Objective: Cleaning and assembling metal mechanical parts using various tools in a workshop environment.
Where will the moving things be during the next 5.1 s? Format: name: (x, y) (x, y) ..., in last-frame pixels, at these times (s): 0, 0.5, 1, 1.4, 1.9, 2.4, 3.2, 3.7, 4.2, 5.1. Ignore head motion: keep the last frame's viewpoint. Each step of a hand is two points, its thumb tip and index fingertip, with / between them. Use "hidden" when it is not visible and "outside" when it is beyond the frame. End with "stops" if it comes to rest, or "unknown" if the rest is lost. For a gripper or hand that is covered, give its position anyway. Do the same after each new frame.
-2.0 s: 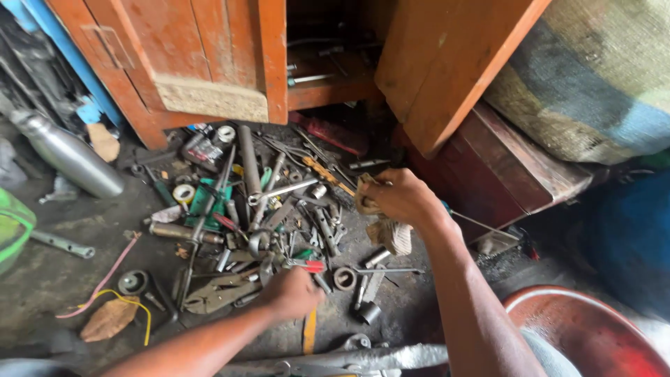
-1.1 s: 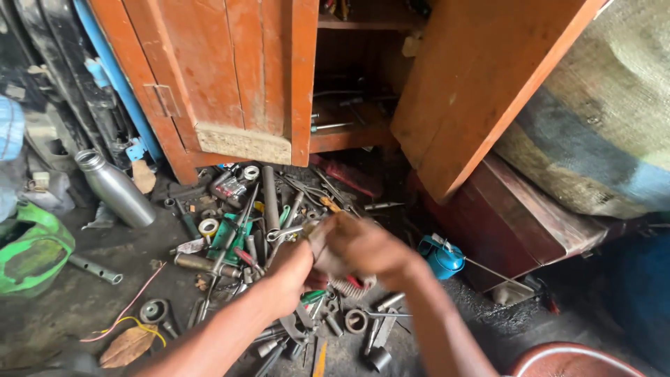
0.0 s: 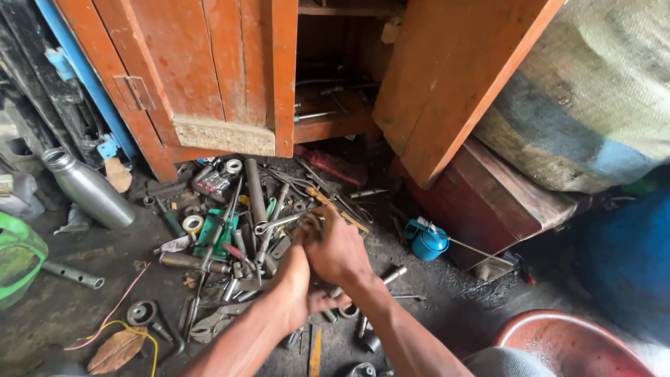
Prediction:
dirty beige cloth rag: (310, 228) (292, 271) (283, 253) (318, 210) (330, 238) (333, 221) (346, 215) (433, 203) (365, 284) (395, 167)
red-handled steel band oil filter wrench: hidden hidden (263, 244) (276, 221) (322, 263) (320, 215) (302, 218) (272, 219) (283, 213) (276, 202)
left hand: (301, 230)/(334, 256) (280, 220)/(288, 242) (274, 227)/(286, 235) (309, 252)/(302, 252) (306, 302)/(303, 296) (332, 259)/(315, 270) (307, 215)/(307, 250) (307, 227)/(288, 249) (309, 219)/(289, 240) (300, 202)/(291, 203)
right hand: (312, 234)/(315, 214) (295, 304)/(279, 266) (298, 270)/(289, 236) (334, 196)/(311, 216) (331, 224)/(328, 222) (317, 227)/(327, 214) (363, 181)/(347, 180) (475, 158)/(455, 173) (376, 260)/(385, 263) (449, 157)/(431, 154)

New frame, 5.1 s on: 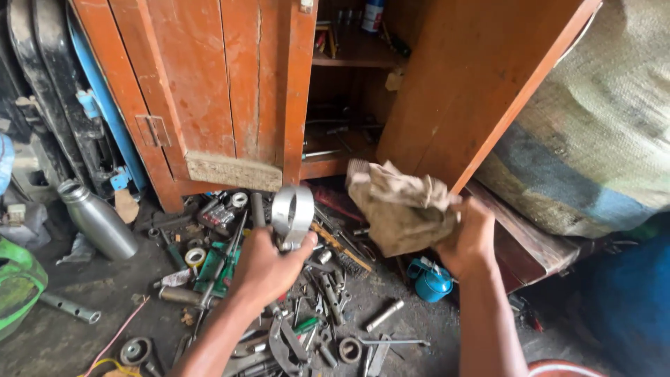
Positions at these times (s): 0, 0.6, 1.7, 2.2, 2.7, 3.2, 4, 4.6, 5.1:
dirty beige cloth rag: (403, 207) (380, 332) (370, 249) (341, 290) (357, 250) (409, 248) (356, 302) (355, 308) (357, 282)
red-handled steel band oil filter wrench: (289, 239) (301, 249) (314, 267) (316, 270) (304, 266) (290, 247) (325, 318) (318, 307) (335, 312)
left hand: (312, 239)/(303, 240) (328, 256)/(314, 256) (291, 282)/(288, 281) (334, 309)/(333, 296) (304, 320)/(284, 294) (296, 283)/(292, 258) (326, 316)/(326, 301) (324, 312)/(322, 274) (355, 312)/(354, 301)
right hand: (454, 201)/(437, 196) (355, 250)/(353, 256) (369, 221)/(348, 229) (336, 291)/(337, 261) (357, 290)/(345, 273) (425, 228)/(420, 242) (341, 307)/(331, 262) (371, 312)/(355, 299) (350, 297)/(349, 269)

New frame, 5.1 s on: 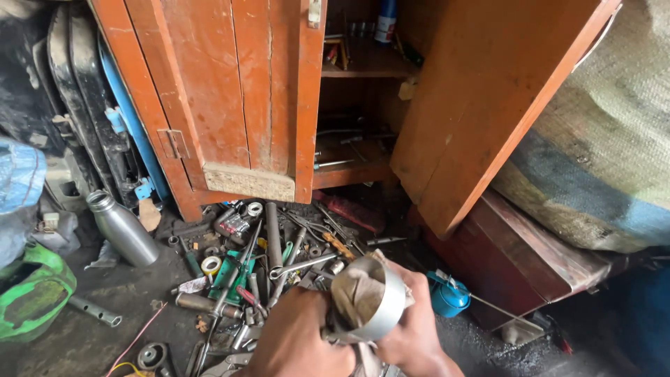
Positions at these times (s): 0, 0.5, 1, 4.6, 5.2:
dirty beige cloth rag: (361, 298) (365, 328) (349, 312) hidden (414, 283)
red-handled steel band oil filter wrench: (339, 329) (325, 337) (317, 308) hidden (361, 276)
left hand: (359, 330)/(359, 318) (341, 341)/(338, 314) (316, 288)/(320, 274) unknown
right hand: (354, 314)/(353, 285) (367, 305)/(358, 290) (343, 325)/(340, 278) unknown

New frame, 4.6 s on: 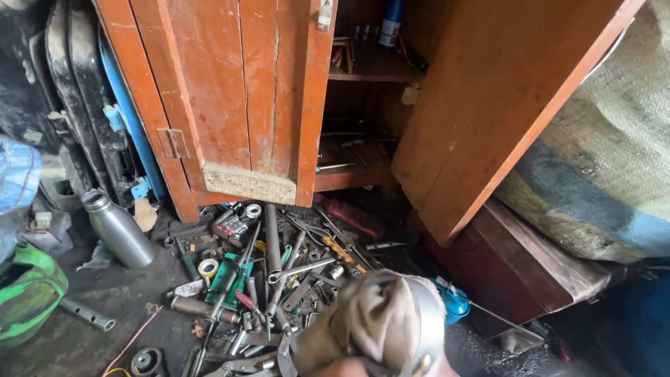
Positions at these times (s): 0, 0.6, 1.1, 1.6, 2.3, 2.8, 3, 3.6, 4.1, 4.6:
dirty beige cloth rag: hidden (410, 295) (376, 308) (356, 321) (372, 325) (362, 317) (372, 307) (378, 323) (404, 328) (423, 284)
red-handled steel band oil filter wrench: hidden (360, 289) (332, 294) (322, 268) (321, 289) (315, 292) (327, 288) (335, 298) (308, 282) (253, 250)

